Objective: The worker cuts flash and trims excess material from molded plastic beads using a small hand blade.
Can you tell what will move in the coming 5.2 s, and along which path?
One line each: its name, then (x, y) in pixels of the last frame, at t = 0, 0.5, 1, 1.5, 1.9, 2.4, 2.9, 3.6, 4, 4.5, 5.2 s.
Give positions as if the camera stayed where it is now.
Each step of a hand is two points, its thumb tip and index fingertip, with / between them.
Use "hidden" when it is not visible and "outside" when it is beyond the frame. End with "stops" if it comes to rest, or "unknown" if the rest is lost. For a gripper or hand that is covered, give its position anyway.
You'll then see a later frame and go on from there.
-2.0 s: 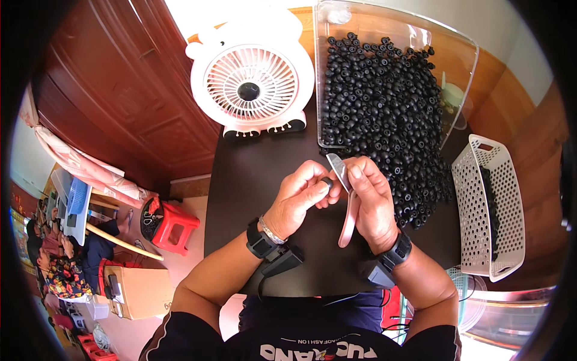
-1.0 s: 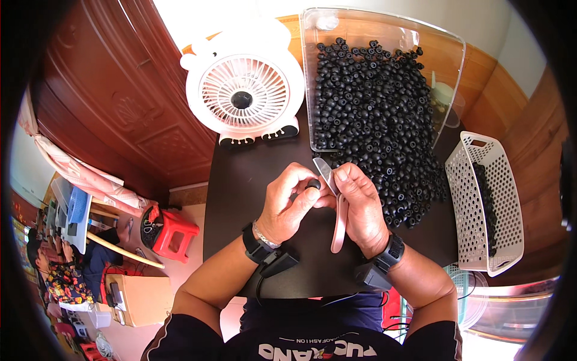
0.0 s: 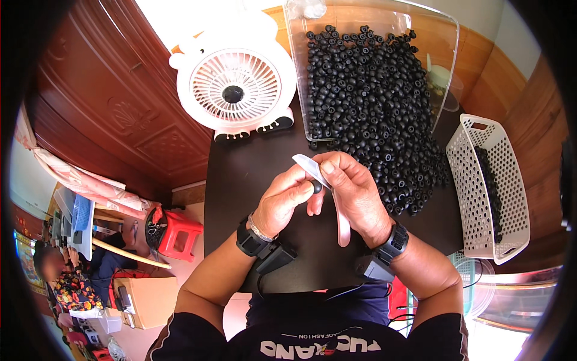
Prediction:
left hand: (308, 181)/(327, 178) (308, 180)/(327, 176) (308, 181)/(321, 187) (308, 177)/(324, 182) (306, 180)/(327, 177) (307, 179)/(332, 165) (309, 177)/(332, 168) (310, 176)/(332, 164) (310, 179)/(330, 173) (307, 178)/(330, 173) (306, 179)/(325, 183)
right hand: (329, 163)/(312, 168) (329, 163)/(311, 168) (328, 164)/(310, 169) (327, 166)/(312, 173) (327, 168)/(319, 183) (332, 164)/(309, 167) (330, 165)/(308, 169) (331, 167)/(311, 171) (333, 165)/(310, 170) (330, 166)/(312, 176) (329, 169)/(313, 179)

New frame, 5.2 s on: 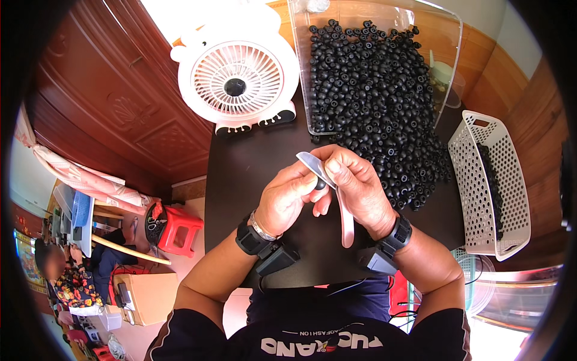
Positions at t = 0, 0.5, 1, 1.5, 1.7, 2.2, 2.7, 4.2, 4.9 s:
small knife with pale pink handle: (339, 192) (340, 193) (339, 192) (340, 191) (343, 194) (311, 199) (342, 175) (376, 138) (372, 132)
black plastic bead: (320, 183) (321, 184) (321, 182) (321, 179) (305, 167) (296, 164) (264, 143) hidden hidden
black plastic bead: hidden hidden hidden hidden hidden hidden hidden (333, 165) (293, 185)
left hand: (310, 172)/(329, 177) (309, 172)/(327, 180) (310, 170)/(330, 175) (308, 166)/(332, 169) (294, 156)/(315, 165) (284, 150)/(303, 161) (255, 136)/(270, 147) (328, 172)/(324, 162) (292, 173)/(299, 180)
right hand: (334, 162)/(316, 172) (334, 161)/(317, 174) (334, 160)/(312, 163) (338, 158)/(320, 172) (337, 167)/(331, 182) (306, 198)/(319, 191) (339, 149)/(336, 155) (385, 107)/(374, 122) (379, 105)/(369, 118)

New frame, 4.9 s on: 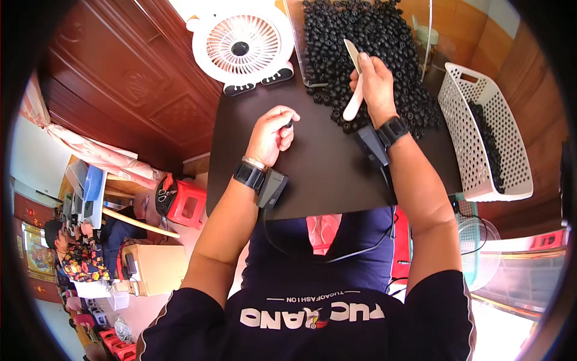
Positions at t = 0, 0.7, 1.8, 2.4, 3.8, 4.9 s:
small knife with pale pink handle: (360, 79) (361, 79) (320, 121) (317, 120) (315, 124) (312, 127)
black plastic bead: (289, 124) (284, 114) (299, 114) (304, 117) (300, 121) (299, 125)
left hand: (288, 112)/(294, 119) (281, 106)/(289, 114) (291, 111)/(302, 108) (299, 116)/(309, 124) (291, 118)/(311, 117) (290, 118)/(308, 121)
right hand: (363, 55)/(356, 67) (362, 55)/(358, 70) (310, 96)/(311, 111) (310, 96)/(312, 111) (305, 97)/(293, 113) (300, 102)/(291, 117)

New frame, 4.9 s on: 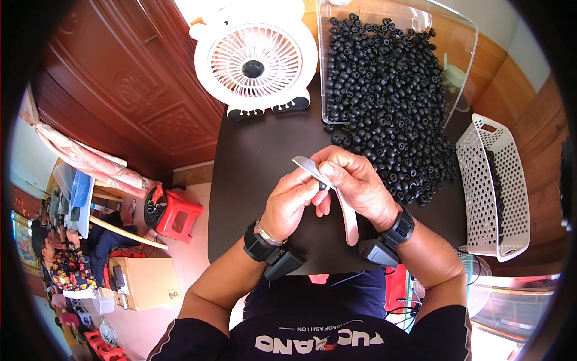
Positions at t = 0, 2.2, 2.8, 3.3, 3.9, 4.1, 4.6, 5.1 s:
small knife with pale pink handle: (338, 192) (341, 192) (338, 193) (353, 182) (321, 201) (322, 197) (348, 140) (363, 137)
black plastic bead: (322, 185) (324, 185) (323, 187) (318, 178) (302, 171) (291, 163) (464, 172) hidden
left hand: (313, 177)/(331, 179) (315, 179)/(330, 183) (315, 181)/(329, 184) (311, 176)/(325, 177) (288, 162)/(307, 166) (278, 158)/(295, 163) (462, 174)/(461, 169) (459, 182)/(456, 180)
right hand: (328, 162)/(313, 175) (331, 162)/(315, 174) (328, 166)/(314, 174) (349, 151)/(328, 165) (311, 195)/(323, 192) (316, 187)/(319, 184) (357, 120)/(347, 136) (368, 109)/(362, 123)

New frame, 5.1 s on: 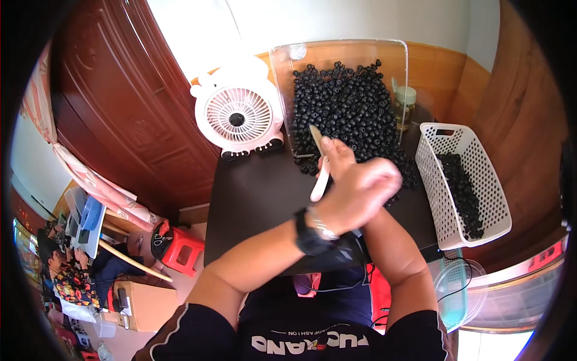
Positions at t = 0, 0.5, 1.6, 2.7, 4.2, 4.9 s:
small knife with pale pink handle: (324, 162) (342, 150) (310, 184) (312, 179) (305, 186) (304, 187)
black plastic bead: hidden (303, 163) hidden (301, 173) (293, 179) (293, 180)
left hand: (390, 178)/(391, 178) (302, 168)/(302, 162) (300, 183)/(306, 184) (295, 172)/(305, 173) (284, 174)/(299, 176) (284, 174)/(300, 176)
right hand: (324, 140)/(322, 152) (345, 127)/(339, 139) (306, 159)/(305, 175) (308, 155)/(304, 169) (300, 163)/(296, 178) (298, 164)/(296, 180)

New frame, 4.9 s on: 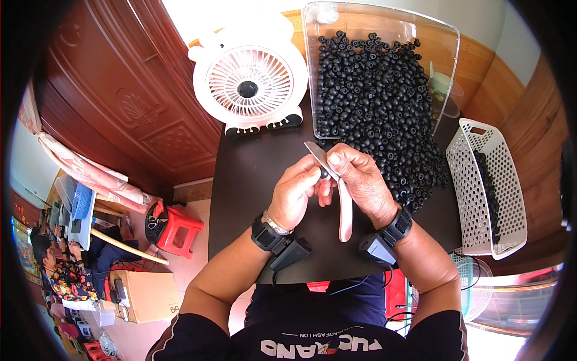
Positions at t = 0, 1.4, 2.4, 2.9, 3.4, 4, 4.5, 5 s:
small knife with pale pink handle: (341, 185) (341, 186) (339, 188) (340, 188) (338, 189) (319, 194) (319, 195) (341, 161)
black plastic bead: (324, 172) (323, 173) (323, 176) (323, 176) (325, 177) (304, 162) (301, 166) (316, 126)
left hand: (314, 164)/(331, 167) (312, 166)/(331, 169) (312, 166)/(332, 169) (311, 166)/(330, 170) (315, 166)/(332, 169) (294, 160)/(310, 163) (296, 159)/(312, 159) (306, 118)/(318, 130)
right hand: (337, 155)/(330, 174) (336, 157)/(330, 175) (334, 160)/(331, 177) (334, 159)/(330, 177) (332, 162)/(330, 179) (313, 183)/(323, 188) (309, 183)/(318, 186) (341, 134)/(337, 149)

